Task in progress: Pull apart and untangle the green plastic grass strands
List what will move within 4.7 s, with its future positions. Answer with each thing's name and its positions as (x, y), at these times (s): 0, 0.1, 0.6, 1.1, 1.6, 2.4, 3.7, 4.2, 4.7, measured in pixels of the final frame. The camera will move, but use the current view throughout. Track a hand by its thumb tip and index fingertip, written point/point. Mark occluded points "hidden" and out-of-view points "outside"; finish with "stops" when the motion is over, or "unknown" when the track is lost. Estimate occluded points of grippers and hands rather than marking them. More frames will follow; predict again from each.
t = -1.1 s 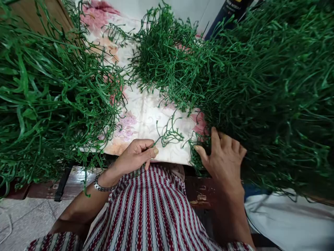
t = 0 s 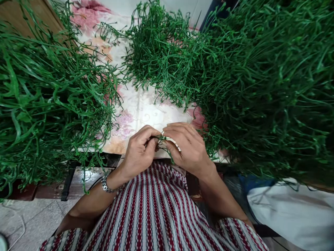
green plastic grass sprig: (162, 140) (162, 140) (161, 144) (158, 147) (156, 164) (157, 155) (159, 146) (158, 155) (158, 152)
left hand: (156, 140)/(162, 139) (155, 141)/(160, 141) (156, 145)/(159, 148) (157, 150)/(159, 148) (153, 162)/(146, 171) (155, 150)/(153, 156) (159, 146)/(157, 142) (156, 158)/(148, 163) (157, 151)/(151, 158)
right hand: (165, 142)/(162, 134) (165, 141)/(162, 136) (163, 145)/(161, 143) (161, 149)/(160, 147) (162, 165)/(165, 170) (161, 151)/(159, 152) (162, 146)/(160, 146) (157, 153)/(158, 158) (154, 156)/(160, 157)

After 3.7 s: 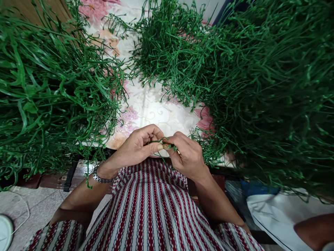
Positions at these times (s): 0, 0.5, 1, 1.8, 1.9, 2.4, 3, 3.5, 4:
green plastic grass sprig: (164, 145) (163, 155) (163, 152) (164, 145) (164, 141) (163, 143) (163, 143) (163, 161) (153, 132)
left hand: (165, 146)/(162, 142) (161, 158)/(153, 163) (163, 150)/(155, 157) (160, 139)/(151, 147) (161, 140)/(152, 148) (161, 135)/(154, 143) (163, 138)/(159, 144) (153, 119)/(146, 126) (156, 128)/(152, 134)
right hand: (167, 146)/(165, 145) (162, 153)/(162, 158) (158, 156)/(164, 157) (174, 145)/(172, 148) (174, 141)/(171, 146) (154, 148)/(156, 135) (153, 147)/(159, 148) (156, 160)/(163, 167) (203, 143)/(216, 133)

